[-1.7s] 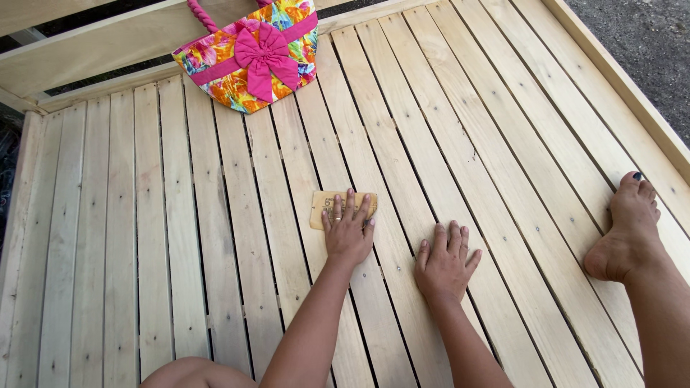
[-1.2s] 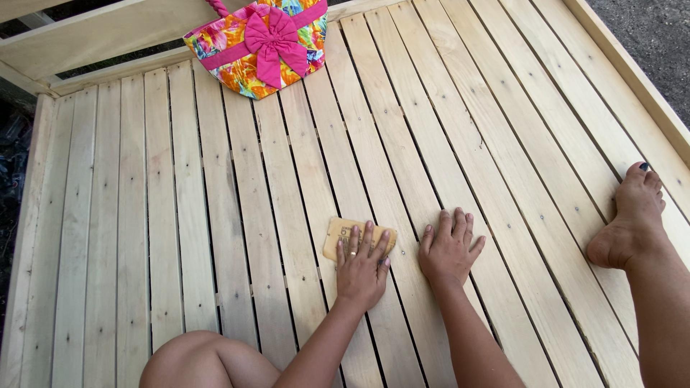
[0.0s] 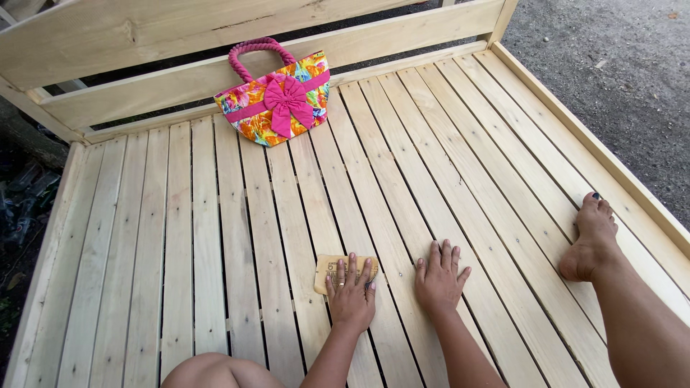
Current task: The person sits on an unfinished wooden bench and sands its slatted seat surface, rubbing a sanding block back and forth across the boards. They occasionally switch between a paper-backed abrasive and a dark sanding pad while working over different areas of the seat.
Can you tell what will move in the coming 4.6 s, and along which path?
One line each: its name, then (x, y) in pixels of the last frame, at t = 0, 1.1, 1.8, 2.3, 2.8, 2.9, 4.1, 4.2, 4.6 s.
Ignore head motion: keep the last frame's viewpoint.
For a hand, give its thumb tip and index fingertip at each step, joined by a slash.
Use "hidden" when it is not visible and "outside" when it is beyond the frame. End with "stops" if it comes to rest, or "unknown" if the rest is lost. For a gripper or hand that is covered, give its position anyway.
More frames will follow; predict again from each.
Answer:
sandpaper sheet with tan backing and dark grit: (345, 274) (351, 292) (347, 275) (346, 277) (356, 279) (361, 271) (453, 251) (457, 243) (349, 211)
left hand: (373, 283)/(369, 260) (379, 307)/(376, 278) (375, 294)/(372, 266) (375, 296)/(371, 268) (380, 302)/(378, 275) (386, 294)/(386, 267) (467, 284)/(479, 263) (470, 274)/(482, 252) (371, 222)/(372, 203)
right hand: (420, 257)/(435, 236) (406, 283)/(415, 258) (409, 290)/(417, 265) (410, 291)/(417, 268) (418, 273)/(425, 253) (416, 273)/(425, 252) (445, 283)/(460, 262) (441, 287)/(458, 266) (427, 283)/(441, 262)

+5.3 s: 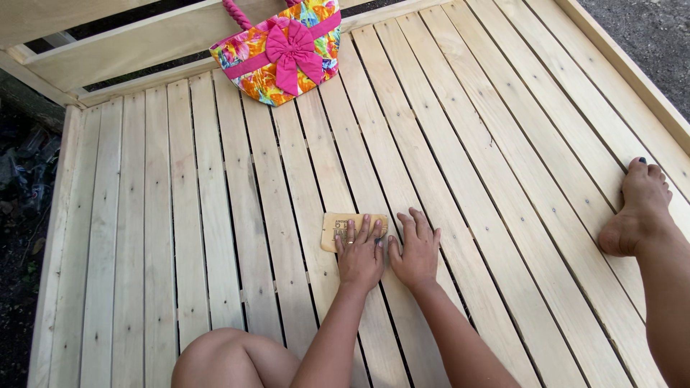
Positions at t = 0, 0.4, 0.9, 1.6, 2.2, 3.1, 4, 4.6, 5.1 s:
sandpaper sheet with tan backing and dark grit: (354, 232) (353, 233) (419, 184) (332, 170) (352, 230) (385, 206) (398, 206) (332, 222) (312, 234)
left hand: (381, 244)/(380, 221) (382, 216)/(376, 210) (419, 175)/(420, 184) (365, 183)/(376, 157) (383, 252)/(386, 225) (417, 216)/(412, 195) (374, 164)/(387, 158) (276, 227)/(275, 215) (237, 234)/(222, 215)
right hand: (391, 239)/(401, 214) (397, 220)/(412, 195) (439, 201)/(449, 175) (450, 190)/(459, 168) (434, 242)/(444, 213) (439, 245)/(444, 224) (399, 185)/(396, 181) (311, 220)/(298, 209) (287, 254)/(283, 227)

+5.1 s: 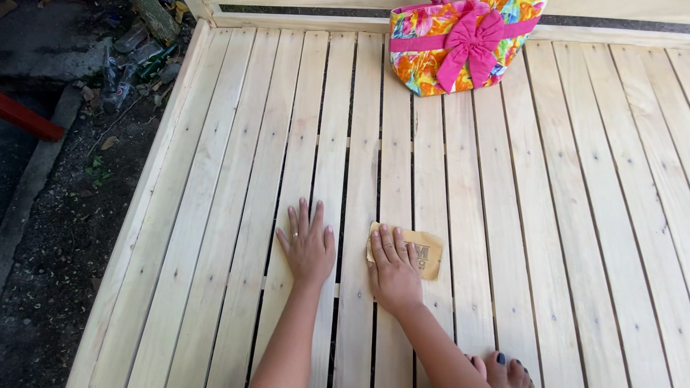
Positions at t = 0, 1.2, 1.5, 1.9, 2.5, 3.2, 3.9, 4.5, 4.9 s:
sandpaper sheet with tan backing and dark grit: (405, 251) (420, 239) (419, 240) (437, 227) (471, 186) (477, 224) (484, 231) (483, 238) (465, 177)
left hand: (330, 222)/(319, 196) (346, 227)/(335, 198) (376, 245)/(369, 216) (376, 240)/(366, 210) (426, 243)/(417, 212) (413, 220)/(404, 195) (416, 223)/(404, 196) stops
right hand: (372, 262)/(376, 232) (390, 250)/(389, 222) (389, 252)/(387, 223) (410, 234)/(404, 209) (438, 185)/(440, 163) (448, 226)/(448, 202) (454, 235)/(453, 209) (450, 248)/(449, 219) (435, 179)/(435, 160)

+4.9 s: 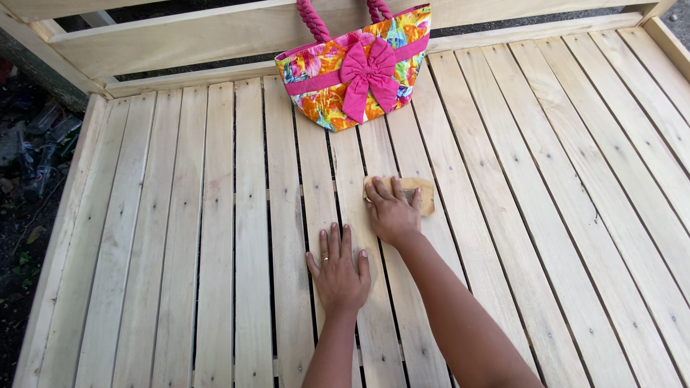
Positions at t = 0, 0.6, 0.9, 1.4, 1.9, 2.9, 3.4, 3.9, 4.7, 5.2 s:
sandpaper sheet with tan backing and dark grit: (400, 195) (442, 273) (417, 188) (470, 305) (430, 170) (443, 180) (476, 287) (401, 202) (391, 269) (343, 179)
left hand: (361, 253)/(344, 226) (362, 253)/(348, 224) (387, 269)/(374, 238) (383, 263)/(372, 233) (384, 268)/(364, 237) (426, 292)/(411, 256) (425, 284)/(412, 248) (353, 279)/(333, 249) (308, 274)/(296, 248) (301, 286)/(289, 258)
right hand: (370, 203)/(368, 183) (414, 282)/(407, 255) (389, 193)/(386, 174) (438, 310)/(433, 280) (400, 172)/(400, 152) (413, 182)/(413, 162) (441, 294)/(439, 264) (371, 214)/(368, 191) (366, 292)/(353, 268) (317, 193)/(311, 175)

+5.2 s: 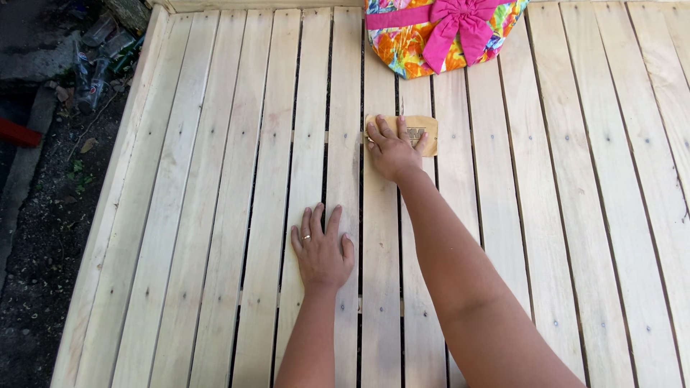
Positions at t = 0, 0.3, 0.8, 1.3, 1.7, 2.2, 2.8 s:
sandpaper sheet with tan backing and dark grit: (401, 136) (407, 234) (400, 175) (423, 251) (423, 178) (421, 291) (406, 143)
right hand: (372, 146)/(367, 126) (378, 252)/(371, 225) (369, 185)/(365, 166) (391, 268)/(386, 237) (391, 183)/(390, 158) (386, 310)/(382, 276) (372, 151)/(372, 130)

